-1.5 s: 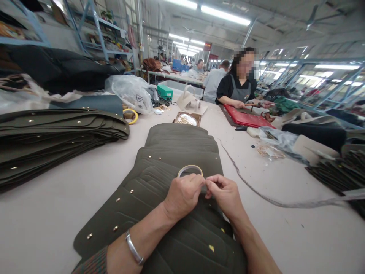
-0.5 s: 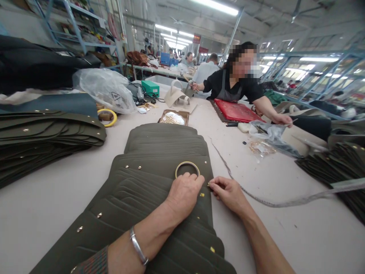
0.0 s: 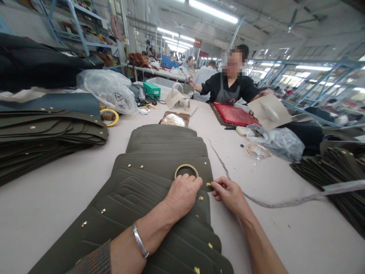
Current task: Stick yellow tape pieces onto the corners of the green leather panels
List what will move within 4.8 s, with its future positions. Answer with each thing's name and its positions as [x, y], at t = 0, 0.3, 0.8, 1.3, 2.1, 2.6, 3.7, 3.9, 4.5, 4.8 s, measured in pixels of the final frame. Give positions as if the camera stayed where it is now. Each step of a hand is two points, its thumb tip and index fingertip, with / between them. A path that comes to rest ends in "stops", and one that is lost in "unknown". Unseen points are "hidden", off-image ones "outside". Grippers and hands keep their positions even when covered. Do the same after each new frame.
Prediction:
yellow tape roll: [186, 174] [186, 175] [187, 177] [188, 175] [186, 175] [187, 174] [184, 176] [184, 176] [174, 167] [174, 168]
small yellow tape piece: hidden hidden hidden hidden hidden [209, 180] [207, 181] [206, 180] [206, 188] [207, 192]
left hand: [197, 186]/[197, 189] [197, 186]/[197, 189] [201, 188]/[201, 190] [200, 185]/[207, 175] [197, 185]/[196, 189] [198, 187]/[198, 190] [193, 188]/[195, 191] [194, 188]/[195, 191] [185, 175]/[186, 177] [184, 175]/[186, 178]
right hand: [211, 183]/[211, 185] [209, 184]/[207, 188] [208, 189]/[207, 193] [212, 184]/[209, 183] [204, 186]/[203, 189] [210, 180]/[210, 183] [209, 179]/[210, 183] [206, 181]/[205, 183] [206, 185]/[203, 188] [208, 187]/[206, 185]

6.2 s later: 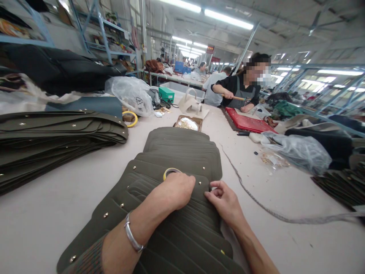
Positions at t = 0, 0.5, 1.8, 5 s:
bunch of green leather panels: [168, 228] [172, 242] outside outside
left hand: [185, 188]/[189, 188] [184, 188]/[189, 188] [151, 172]/[159, 172] [206, 160]/[206, 160]
right hand: [206, 192]/[209, 187] [216, 186]/[216, 183] outside outside

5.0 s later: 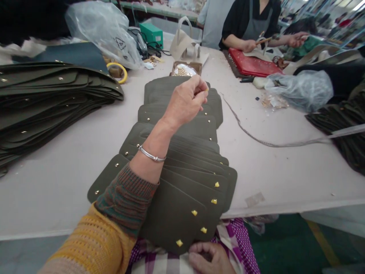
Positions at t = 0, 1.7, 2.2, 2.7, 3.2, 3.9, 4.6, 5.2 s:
yellow tape roll: hidden hidden [206, 111] [203, 113] [199, 113] [200, 114] [192, 118] [191, 122]
bunch of green leather panels: [168, 205] [174, 176] stops
left hand: [208, 93]/[208, 93] [205, 99]/[209, 99] [209, 114]/[216, 102] [213, 121]/[218, 112] [209, 122]/[213, 123] [211, 118]/[211, 123] [205, 128]/[204, 129] [204, 130]/[204, 131]

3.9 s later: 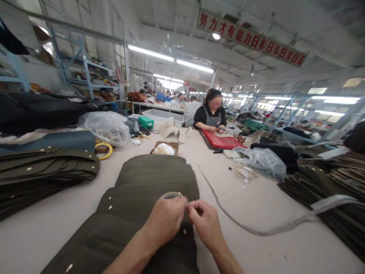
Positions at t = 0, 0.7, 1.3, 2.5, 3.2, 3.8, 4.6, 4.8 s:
yellow tape roll: [172, 199] [166, 201] [164, 207] [156, 211] [158, 214] [165, 210] stops
small yellow tape piece: hidden [187, 227] [185, 229] hidden [184, 232] [186, 241] stops
left hand: [183, 205]/[184, 211] [179, 216]/[178, 216] [177, 219]/[178, 219] [168, 220]/[173, 227] [174, 226]/[173, 230] [174, 219]/[180, 212] [176, 221]/[176, 222] [175, 218]/[174, 222]
right hand: [191, 205]/[188, 211] [187, 225]/[189, 229] [188, 230]/[186, 235] [188, 231]/[185, 232] [187, 230]/[186, 234] [189, 231]/[188, 238] [184, 222]/[179, 225] [182, 218]/[179, 221]

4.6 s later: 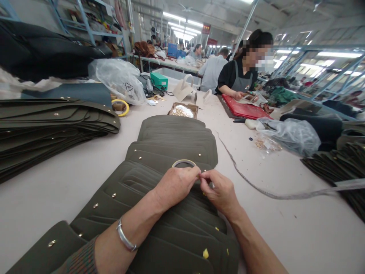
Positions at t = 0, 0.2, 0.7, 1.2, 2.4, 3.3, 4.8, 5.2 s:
small yellow tape piece: hidden hidden [205, 171] [203, 171] [203, 189] [203, 189] hidden hidden
left hand: [197, 177]/[197, 178] [196, 175]/[195, 178] [191, 179]/[192, 183] [191, 179]/[192, 182] [197, 177]/[202, 163] [195, 174]/[194, 178] [194, 179]/[202, 168] [195, 178]/[201, 167]
right hand: [205, 179]/[200, 180] [203, 176]/[199, 177] [206, 172]/[206, 174] [206, 170]/[206, 169] [205, 175]/[201, 171] [199, 171]/[200, 175] [201, 178]/[202, 183] [201, 177]/[202, 183]

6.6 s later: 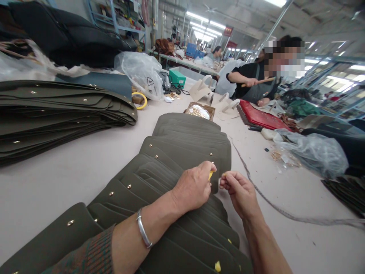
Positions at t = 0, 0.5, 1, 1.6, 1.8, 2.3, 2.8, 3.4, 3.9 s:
yellow tape roll: [209, 174] [194, 162] [190, 164] [189, 164] [189, 164] [200, 166] [202, 169] [199, 166] [193, 166]
small yellow tape piece: [221, 181] [212, 185] [211, 185] [209, 183] [209, 183] [210, 187] [211, 191] stops
left hand: [206, 180]/[215, 170] [205, 170]/[208, 170] [198, 177]/[202, 178] [198, 176]/[202, 177] [201, 174]/[203, 176] [210, 175]/[221, 163] [212, 182]/[220, 168] [211, 177]/[209, 181] [203, 179]/[204, 182]
right hand: [226, 174]/[223, 178] [213, 186]/[215, 193] [211, 184]/[211, 188] [213, 184]/[212, 188] [212, 184]/[209, 186] [215, 187]/[212, 190] [219, 182]/[214, 180] [216, 175]/[215, 178] [214, 169]/[212, 173]

